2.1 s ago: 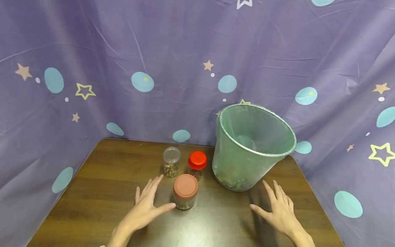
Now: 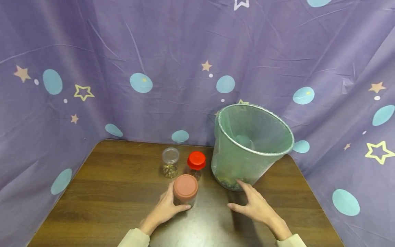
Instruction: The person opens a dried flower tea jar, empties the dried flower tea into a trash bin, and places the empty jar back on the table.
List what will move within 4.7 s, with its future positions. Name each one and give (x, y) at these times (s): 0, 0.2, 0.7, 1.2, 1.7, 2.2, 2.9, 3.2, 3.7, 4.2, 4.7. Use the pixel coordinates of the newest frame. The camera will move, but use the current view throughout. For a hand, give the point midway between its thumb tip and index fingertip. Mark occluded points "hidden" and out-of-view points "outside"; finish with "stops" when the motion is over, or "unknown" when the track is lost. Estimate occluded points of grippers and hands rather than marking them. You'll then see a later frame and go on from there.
clear wide jar of dried flower tea: (185, 197) (186, 197) (193, 198) (198, 201) (206, 204) (207, 205) (209, 205) (209, 206) (209, 207) (208, 209) (205, 206)
terracotta-colored jar lid: (185, 186) (187, 187) (197, 193) (205, 196) (216, 199) (215, 197) (216, 194) (216, 195) (218, 196) (216, 198) (215, 200)
left hand: (181, 192) (182, 194) (188, 198) (195, 201) (205, 204) stops

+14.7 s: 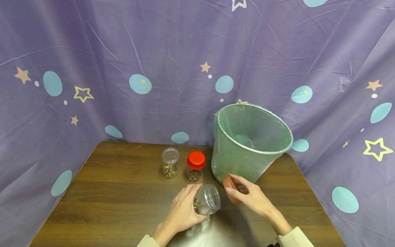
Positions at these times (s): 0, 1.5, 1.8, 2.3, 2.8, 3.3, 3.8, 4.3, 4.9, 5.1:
terracotta-colored jar lid: (232, 190) (248, 198) (253, 198) (259, 197) (260, 196) (258, 197) (257, 198) (255, 199) stops
right hand: (224, 182) (240, 190) (243, 190) (251, 189) (252, 188) (250, 190) (250, 191) (247, 194) (245, 197) (244, 197)

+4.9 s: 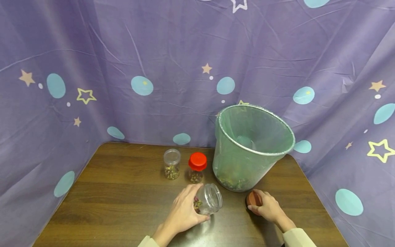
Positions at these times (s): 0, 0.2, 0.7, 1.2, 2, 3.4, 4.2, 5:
clear wide jar of dried flower tea: (207, 200) (208, 200) (207, 199) (208, 198) (203, 193) (197, 177) (196, 166) (198, 150)
left hand: (202, 200) (202, 200) (202, 200) (203, 199) (199, 195) (193, 179) (191, 168) (193, 152)
right hand: (246, 198) (245, 199) (245, 201) (246, 203) (244, 200) (237, 185) (242, 165) (259, 137)

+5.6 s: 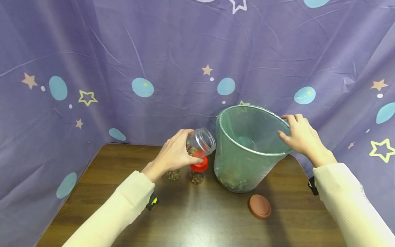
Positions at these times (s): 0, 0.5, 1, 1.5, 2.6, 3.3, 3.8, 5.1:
clear wide jar of dried flower tea: (200, 143) (198, 139) (196, 138) (200, 131) (210, 117) (220, 117) (223, 117) (232, 118)
left hand: (194, 146) (194, 141) (192, 141) (194, 133) (206, 117) (209, 115) (213, 115) (224, 113)
right hand: (277, 124) (288, 133) (288, 143) (286, 137) stops

